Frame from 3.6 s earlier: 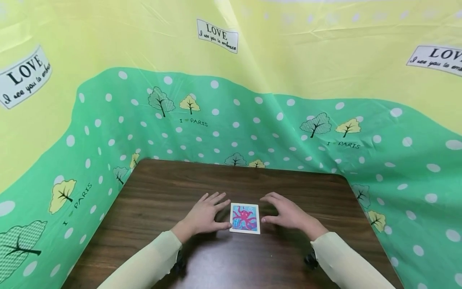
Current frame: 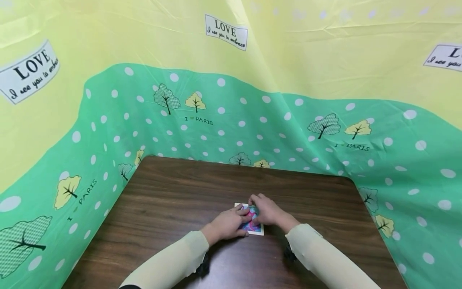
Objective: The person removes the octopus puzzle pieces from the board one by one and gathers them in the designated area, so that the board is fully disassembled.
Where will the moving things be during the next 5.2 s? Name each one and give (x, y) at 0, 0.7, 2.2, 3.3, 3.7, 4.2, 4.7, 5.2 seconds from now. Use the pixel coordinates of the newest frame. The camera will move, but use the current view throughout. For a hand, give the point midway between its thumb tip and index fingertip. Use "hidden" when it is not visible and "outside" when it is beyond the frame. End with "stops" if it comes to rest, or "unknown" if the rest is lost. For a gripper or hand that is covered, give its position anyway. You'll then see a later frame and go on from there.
light blue corner puzzle piece with pink patch: (255, 210) (256, 209) (260, 209) (306, 216) stops
right hand: (257, 216) (259, 213) (267, 208) (314, 214) (316, 215) (316, 215) (303, 211) (270, 209)

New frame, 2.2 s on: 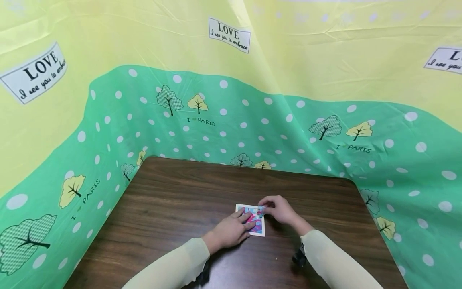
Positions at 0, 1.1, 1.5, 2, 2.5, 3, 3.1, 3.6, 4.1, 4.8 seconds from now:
light blue corner puzzle piece with pink patch: (261, 210) (307, 218) stops
left hand: (261, 231) (261, 231) (261, 231) (261, 231) (255, 230) stops
right hand: (268, 209) (316, 215) (317, 217) (317, 217) (305, 213) (272, 210) (268, 211) (259, 213) stops

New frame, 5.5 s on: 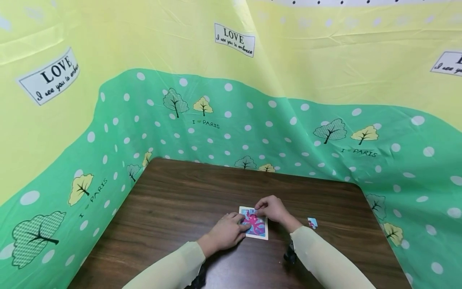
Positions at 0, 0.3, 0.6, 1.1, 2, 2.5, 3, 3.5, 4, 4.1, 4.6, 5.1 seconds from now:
blue and pink edge puzzle piece: (253, 212) (257, 210) (269, 209) (287, 212) (297, 219) stops
right hand: (263, 212) (269, 209) (280, 209) (297, 212) (309, 219) (308, 219) (302, 219) (278, 212) (258, 213) (256, 214) stops

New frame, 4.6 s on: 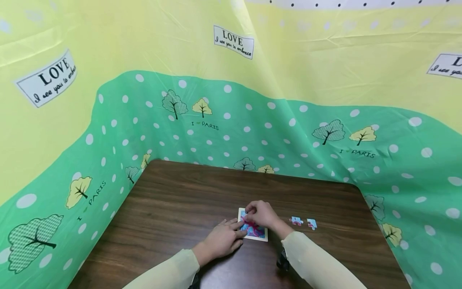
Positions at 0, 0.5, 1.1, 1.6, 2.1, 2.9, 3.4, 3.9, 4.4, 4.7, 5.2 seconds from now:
light blue corner puzzle piece with pink tab: (244, 214) (244, 214) (245, 215) (247, 212) (262, 207) (282, 215) (281, 217) (280, 218) (280, 218) hidden hidden
right hand: (253, 216) (253, 213) (254, 214) (256, 211) (272, 206) (292, 214) (291, 216) (291, 217) (291, 217) (282, 220) (268, 225)

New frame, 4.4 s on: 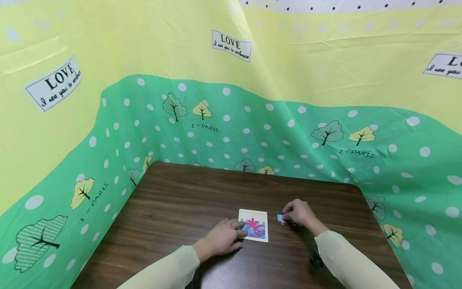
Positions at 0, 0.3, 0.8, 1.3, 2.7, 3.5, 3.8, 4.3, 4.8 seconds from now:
blue and purple puzzle piece with pink tentacle: (261, 226) (261, 226) (261, 226) (261, 226) (260, 224) (266, 222) (280, 224) (306, 230) (315, 236)
left hand: (252, 241) (255, 241) (263, 245) stops
right hand: (291, 217) (282, 221) (268, 226) (265, 227) (268, 225) (276, 221) (290, 223) (316, 229) (324, 235)

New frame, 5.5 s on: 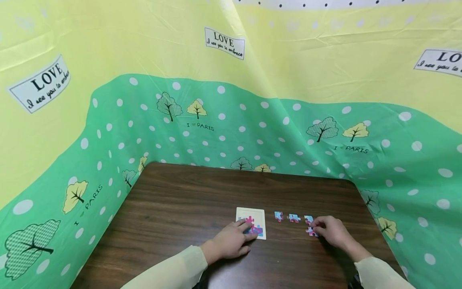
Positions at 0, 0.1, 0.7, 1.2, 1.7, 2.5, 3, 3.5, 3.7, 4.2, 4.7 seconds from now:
right hand: (322, 230) (322, 230) (323, 231) (317, 228) (284, 216) (257, 221) (256, 223) (257, 223) (257, 223) (258, 219) (259, 217)

